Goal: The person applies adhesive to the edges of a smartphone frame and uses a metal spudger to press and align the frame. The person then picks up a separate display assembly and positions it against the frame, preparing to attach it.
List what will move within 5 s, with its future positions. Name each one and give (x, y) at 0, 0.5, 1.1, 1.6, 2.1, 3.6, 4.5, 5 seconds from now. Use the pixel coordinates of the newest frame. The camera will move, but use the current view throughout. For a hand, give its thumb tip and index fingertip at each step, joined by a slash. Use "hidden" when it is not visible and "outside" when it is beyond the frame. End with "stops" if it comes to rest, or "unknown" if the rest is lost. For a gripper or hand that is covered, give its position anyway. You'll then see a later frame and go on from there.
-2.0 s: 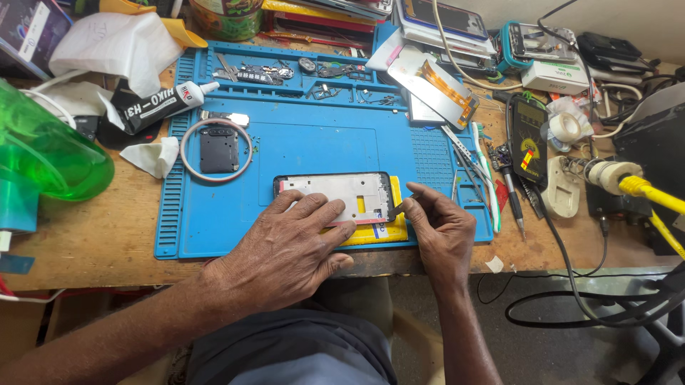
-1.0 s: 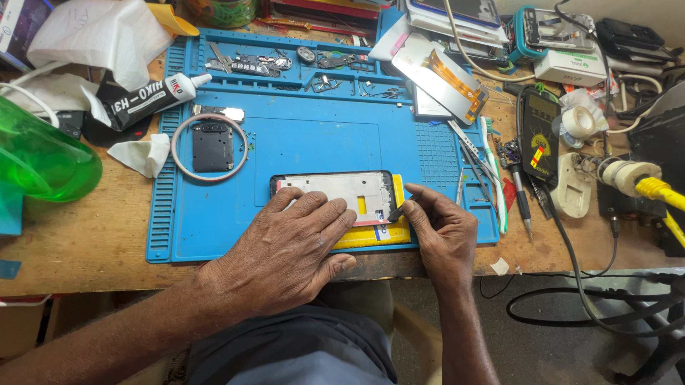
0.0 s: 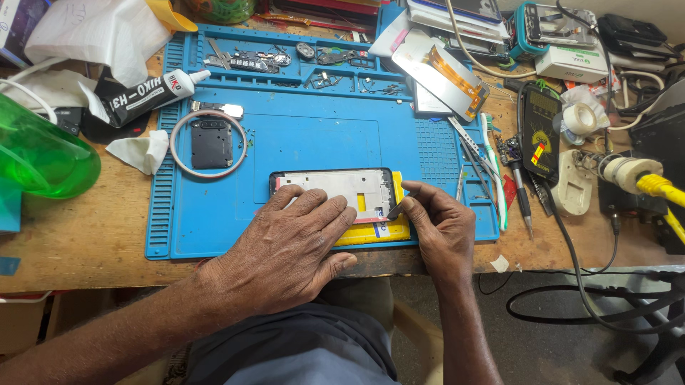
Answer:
small metal blade tool: (396, 211) (393, 210) (396, 210) (396, 210) (395, 210) (280, 221) stops
left hand: (352, 264)/(346, 215) (351, 265)/(345, 212) (350, 265)/(345, 211) (352, 267)/(344, 210) (350, 268)/(342, 211) (255, 238)/(239, 161) stops
right hand: (404, 201)/(405, 183) (401, 201)/(401, 185) (403, 200)/(403, 185) (402, 200)/(403, 185) (403, 199)/(403, 184) (303, 233)/(292, 223) stops

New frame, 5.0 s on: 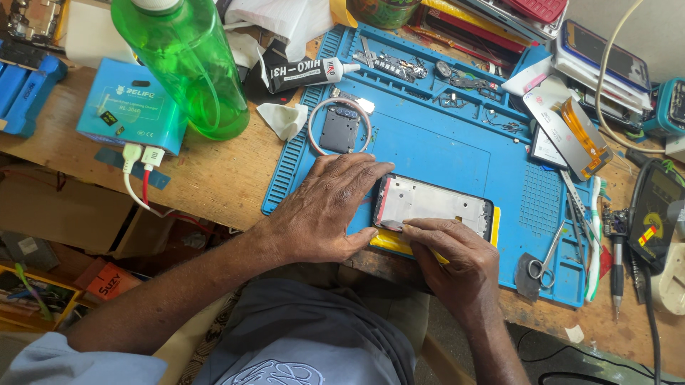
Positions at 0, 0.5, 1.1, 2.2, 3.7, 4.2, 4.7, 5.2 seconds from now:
small metal blade tool: (395, 226) (399, 227) (395, 227) (409, 187) stops
right hand: (413, 242)/(408, 229) (411, 234)/(409, 223) (414, 239)/(406, 227) (423, 188)/(417, 179) stops

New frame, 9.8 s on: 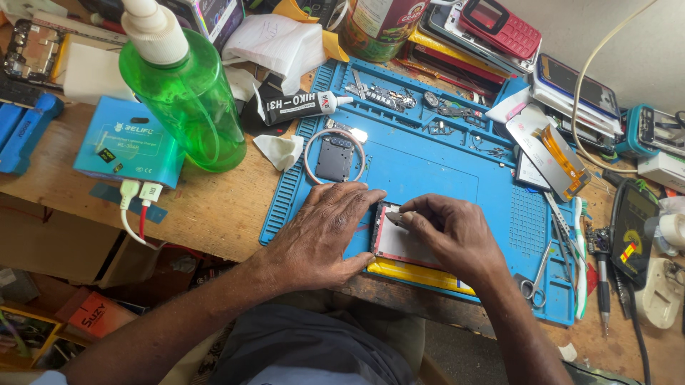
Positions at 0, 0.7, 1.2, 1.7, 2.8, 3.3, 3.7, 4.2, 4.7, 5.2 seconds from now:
smartphone frame: (425, 238) (425, 238) (425, 238) (425, 238) (425, 238) (425, 238) (427, 239) (427, 227) (421, 199) (418, 205)
yellow padded packet: (425, 260) (425, 260) (425, 260) (425, 260) (425, 260) (425, 260) (431, 255) (434, 243) (431, 202) (427, 202)
small metal blade tool: (396, 218) (397, 213) (396, 213) (395, 214) (494, 327) (477, 343) (486, 324) (500, 303) (477, 192) (470, 172)
left hand: (368, 259)/(379, 191) (370, 259)/(379, 192) (370, 260)/(378, 192) (368, 259)/(378, 192) (384, 264)/(400, 185) (424, 187)/(417, 181) (415, 184)/(415, 183) (413, 185)/(412, 183) (400, 219)/(396, 195) (404, 266)/(411, 229)
right hand: (407, 218)/(405, 211) (405, 220)/(405, 210) (404, 222)/(404, 209) (405, 222)/(404, 211) (498, 332)/(494, 325) (480, 340)/(476, 335) (489, 332)/(481, 324) (504, 308)/(496, 300) (493, 192)/(481, 192) (480, 178)/(471, 173)

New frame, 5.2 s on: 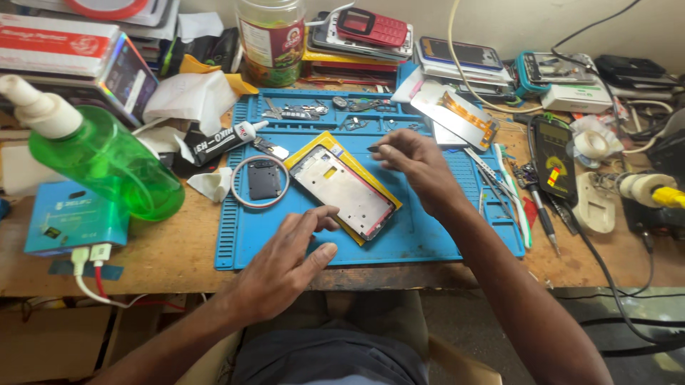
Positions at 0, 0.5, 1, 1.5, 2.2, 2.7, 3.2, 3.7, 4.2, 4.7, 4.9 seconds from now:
smartphone frame: (342, 192) (350, 193) (351, 201) (365, 220) stops
yellow padded packet: (349, 187) (358, 189) (354, 197) (357, 211) (352, 216) stops
small metal blade tool: (375, 149) (446, 227) (449, 224) (431, 208) (414, 202) (411, 202) stops
left hand: (329, 249)/(332, 214) (296, 204)/(349, 119) (310, 216)/(346, 132) (378, 256)/(372, 215) (389, 239)/(377, 211) stops
right hand: (383, 151)/(378, 150) (454, 231)/(455, 222) (457, 233)/(461, 223) (436, 218)/(440, 205) (419, 215)/(421, 201) (416, 216)/(418, 202) stops

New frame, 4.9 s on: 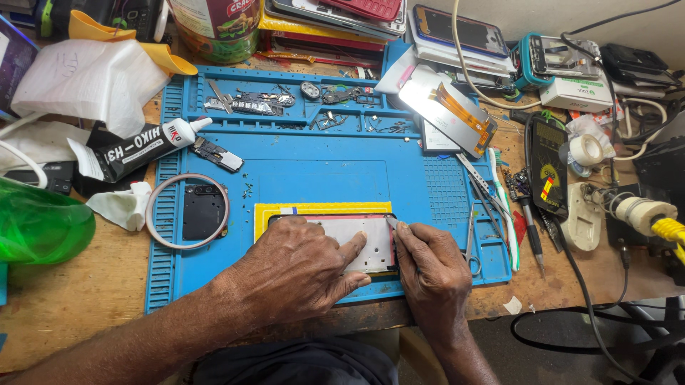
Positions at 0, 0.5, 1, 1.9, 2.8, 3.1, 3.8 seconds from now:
left hand: (366, 282)/(352, 242) (363, 282)/(347, 245) (362, 282)/(356, 236) (363, 282)/(357, 236) (362, 282)/(358, 236) (360, 281)/(353, 240) (364, 215)/(357, 218)

